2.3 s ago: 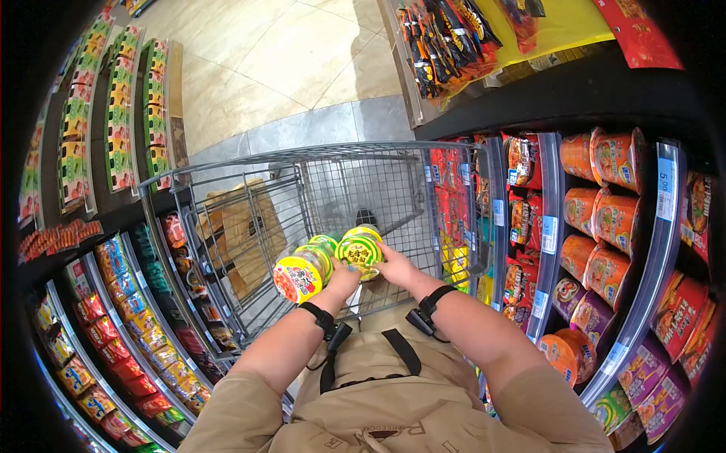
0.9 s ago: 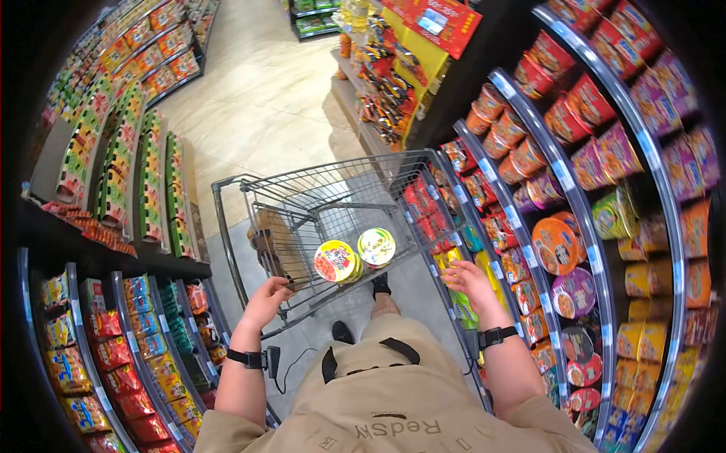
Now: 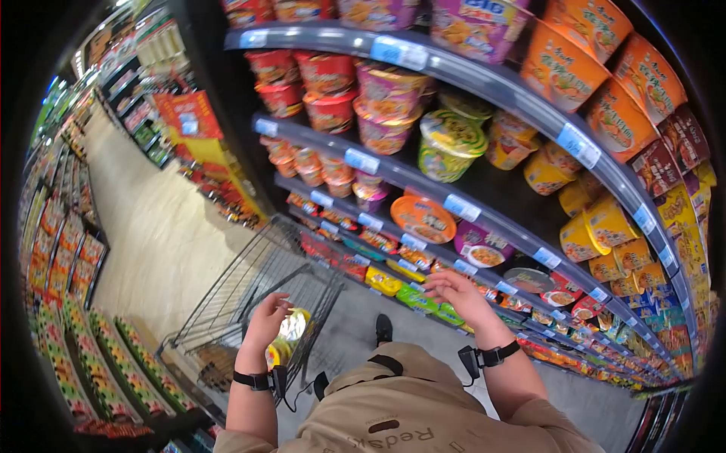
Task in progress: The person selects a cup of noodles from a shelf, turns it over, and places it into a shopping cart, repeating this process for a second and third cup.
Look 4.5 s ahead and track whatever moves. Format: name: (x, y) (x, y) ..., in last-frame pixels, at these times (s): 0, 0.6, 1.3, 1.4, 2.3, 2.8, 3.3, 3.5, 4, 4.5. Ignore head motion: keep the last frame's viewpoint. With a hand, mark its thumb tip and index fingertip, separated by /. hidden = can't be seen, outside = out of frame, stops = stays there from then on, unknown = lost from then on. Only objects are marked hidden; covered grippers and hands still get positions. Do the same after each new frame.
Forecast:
green noodle cup: (450, 145) (450, 145) (449, 152) (452, 153) (293, 260) (238, 382) (260, 392) (262, 370) (274, 324) (277, 322)
left hand: (285, 308)/(288, 298) (406, 175)/(408, 154) (432, 165)/(424, 125) (431, 170)/(425, 125) (275, 311)/(255, 271) (229, 410)/(219, 391) (252, 411)/(246, 396) (256, 388)/(252, 376) (276, 343)/(279, 343) (278, 339)/(280, 337)
right hand: (438, 288)/(430, 279) (506, 183)/(494, 166) (491, 187)/(482, 159) (493, 189)/(486, 156) (350, 282)/(329, 240) (269, 387)/(248, 362) (273, 395)/(265, 380) (272, 367)/(269, 356) (274, 316)/(275, 312) (280, 311)/(280, 310)

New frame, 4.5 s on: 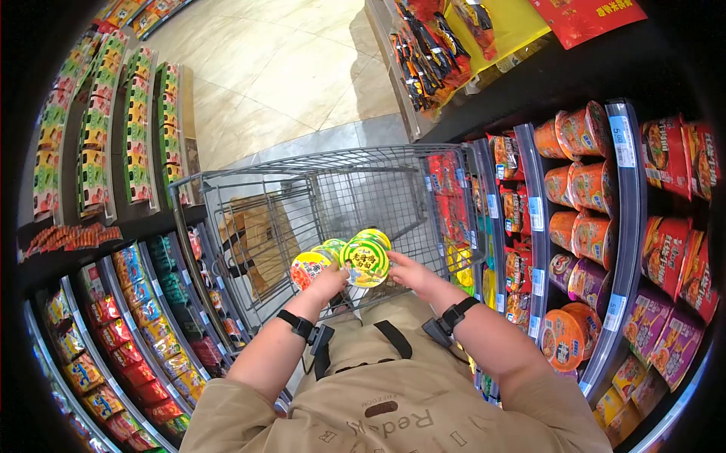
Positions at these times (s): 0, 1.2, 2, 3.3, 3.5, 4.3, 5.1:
yellow noodle cup: (311, 270) (310, 274) (353, 364) outside (574, 452) (580, 433) (587, 429)
left hand: (348, 274)/(348, 265) (293, 279)/(295, 266) (311, 372)/(334, 350) outside outside/(594, 448) (575, 438)/(594, 427) outside
right hand: (387, 273)/(381, 255) (320, 291)/(326, 277) (377, 364)/(366, 368) outside outside (559, 452)/(576, 445) outside

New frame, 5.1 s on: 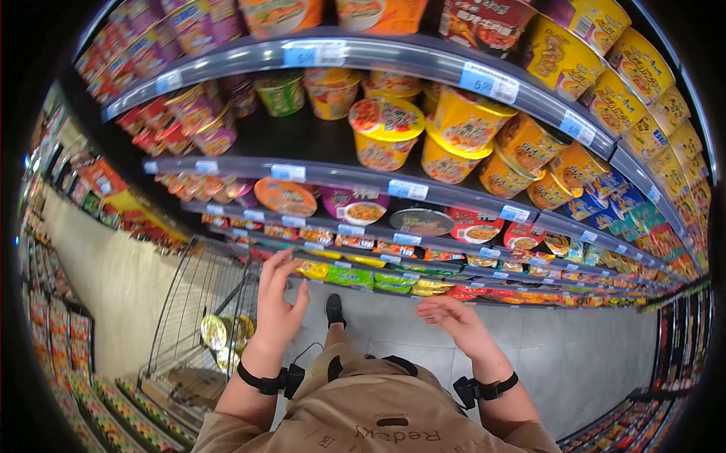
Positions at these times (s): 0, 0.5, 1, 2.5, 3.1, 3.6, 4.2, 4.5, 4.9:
green noodle cup: (214, 332) (214, 332) (214, 332) (193, 307) (267, 281) (303, 214) (302, 136) (304, 146) (313, 143)
left hand: (301, 285)/(299, 264) (222, 363)/(211, 347) (179, 362)/(172, 351) (183, 331)/(173, 308) (260, 311)/(244, 253) (296, 264)/(266, 194) (294, 151)/(286, 114) (299, 151)/(303, 125) (302, 154)/(296, 116)
right hand: (434, 317)/(424, 300) (366, 334)/(352, 329) (230, 321)/(230, 322) (207, 293)/(215, 302) (295, 274)/(304, 292) (338, 257)/(334, 224) (318, 164)/(337, 127) (320, 166)/(341, 134) (334, 174)/(347, 138)

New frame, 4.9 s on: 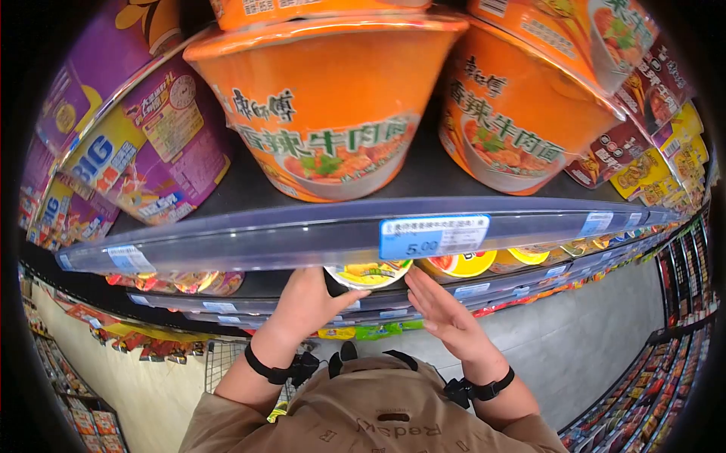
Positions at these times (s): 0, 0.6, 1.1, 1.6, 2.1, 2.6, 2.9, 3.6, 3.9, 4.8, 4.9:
green noodle cup: (279, 422) (279, 422) (279, 422) (279, 422) (279, 422) (279, 422) (279, 422) (264, 428) (246, 446) outside outside
green noodle cup: (366, 275) (367, 251) stops
left hand: (361, 296)/(333, 242) (353, 390)/(317, 370) outside/(326, 450) outside outside outside outside (260, 442)/(257, 438) outside outside outside
right hand: (424, 330)/(418, 271) (483, 381)/(460, 369) (459, 393)/(442, 393) (382, 438)/(370, 437) outside outside (274, 421)/(277, 415) (270, 417)/(279, 417) (247, 425)/(255, 428) outside outside

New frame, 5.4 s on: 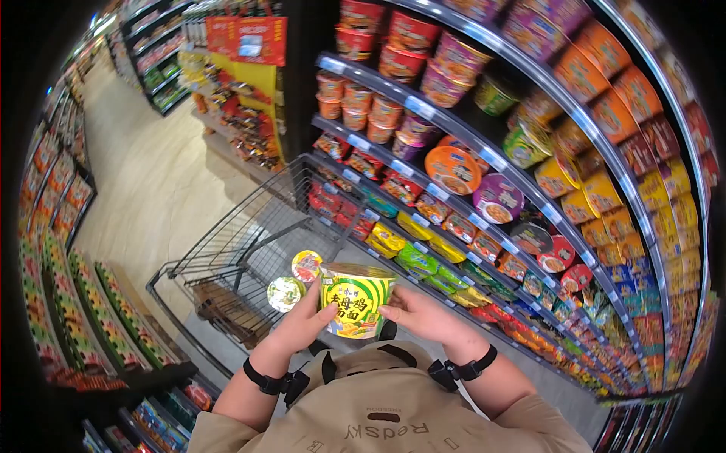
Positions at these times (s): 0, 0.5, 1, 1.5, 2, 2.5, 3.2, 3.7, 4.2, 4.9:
green noodle cup: (355, 300) (478, 254) (512, 225) (502, 154) (495, 112) (486, 123) (488, 115) stops
left hand: (335, 306)/(326, 275) (467, 259)/(451, 228) (513, 255)/(495, 206) (504, 187)/(479, 137) (490, 133)/(477, 91) (484, 134)/(474, 103) (486, 132)/(475, 94) (478, 159)/(474, 125) (421, 256)/(416, 225) (244, 368)/(226, 351)
right hand: (380, 310)/(375, 290) (503, 290)/(501, 256) (536, 265)/(532, 228) (531, 203)/(525, 168) (515, 146)/(514, 125) (502, 144)/(509, 126) (521, 172)/(516, 148) (555, 265)/(548, 248) (533, 285)/(524, 276) (410, 311)/(395, 310)

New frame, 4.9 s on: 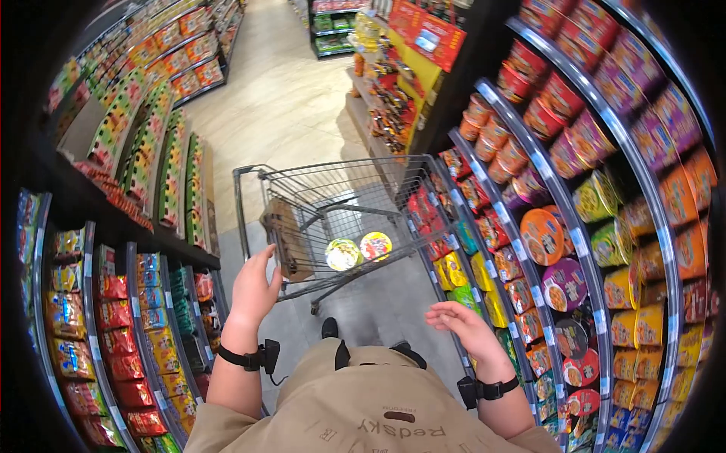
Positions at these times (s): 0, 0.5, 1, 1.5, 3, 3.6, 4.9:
green noodle cup: (343, 255) (343, 255) (343, 255) (343, 251) (322, 252) (431, 268) (610, 218)
left hand: (278, 269)/(274, 246) (231, 254)/(230, 240) (292, 242)/(291, 232) (335, 249)/(324, 250) (295, 248)/(310, 224) (413, 260)/(417, 236) (601, 237)/(604, 198)
right hand: (444, 316)/(432, 309) (365, 272)/(358, 268) (360, 232)/(355, 236) (349, 249)/(354, 253) (339, 261)/(337, 261) (441, 283)/(444, 270) (612, 261)/(630, 243)

